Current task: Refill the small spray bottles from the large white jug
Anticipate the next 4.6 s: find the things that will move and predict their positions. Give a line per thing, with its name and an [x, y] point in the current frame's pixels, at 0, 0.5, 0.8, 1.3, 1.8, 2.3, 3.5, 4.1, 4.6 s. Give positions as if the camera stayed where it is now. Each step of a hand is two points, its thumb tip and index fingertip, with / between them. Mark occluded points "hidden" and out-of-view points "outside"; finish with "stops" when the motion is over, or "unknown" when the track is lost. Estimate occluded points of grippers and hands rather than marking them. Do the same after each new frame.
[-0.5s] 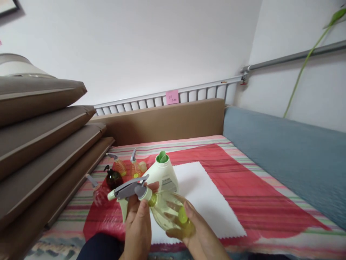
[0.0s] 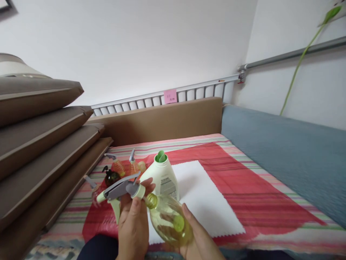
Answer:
yellow translucent spray bottle body: [170, 220] [169, 218] [167, 218] [172, 229] [172, 227] [166, 223] [170, 205] [186, 191] [188, 198]
grey and pale green trigger spray head: [120, 190] [131, 189] [125, 190] [134, 187] [136, 191] [132, 188] [122, 185] [155, 164] [168, 165]
left hand: [138, 194]/[136, 180] [146, 196]/[148, 186] [141, 194]/[142, 184] [146, 197]/[151, 188] [148, 202]/[153, 192] [145, 198]/[148, 189] [141, 188]/[140, 177] [169, 169]/[166, 163] [185, 174]/[177, 166]
right hand: [182, 202]/[166, 201] [181, 202]/[163, 202] [179, 220]/[165, 196] [180, 204]/[158, 222] [184, 206]/[162, 228] [184, 224]/[163, 209] [178, 230]/[180, 187] [207, 188]/[180, 181] [198, 185]/[180, 196]

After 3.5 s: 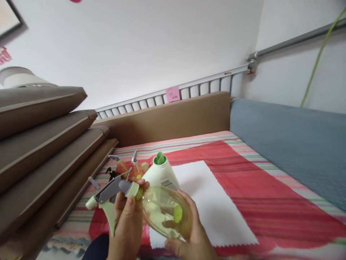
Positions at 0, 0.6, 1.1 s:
yellow translucent spray bottle body: [166, 212] [184, 197] [188, 203]
grey and pale green trigger spray head: [112, 191] [150, 168] [163, 169]
left hand: [132, 194]/[133, 182] [165, 172]/[162, 166] [181, 178]/[175, 170]
right hand: [171, 242]/[178, 192] [207, 193]/[180, 185] [200, 188]/[179, 201]

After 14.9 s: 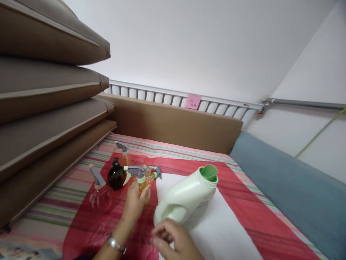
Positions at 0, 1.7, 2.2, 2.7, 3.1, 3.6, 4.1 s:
yellow translucent spray bottle body: [143, 191] [162, 257] [177, 242] [190, 230] [198, 222] [191, 214] [188, 214]
grey and pale green trigger spray head: [135, 172] [149, 214] [158, 205] [165, 197] [170, 192] [176, 194] [173, 198]
large white jug with green spout: [187, 199] [187, 199] [186, 199] [202, 208] [247, 232] outside [283, 259]
left hand: [148, 184]/[148, 182] [149, 245]/[156, 232] unknown
right hand: [154, 235]/[148, 226] [163, 231]/[153, 214] [164, 215]/[168, 197] [189, 203]/[182, 207] [254, 222]/[269, 246] outside/[299, 255] [280, 246]/[270, 235]

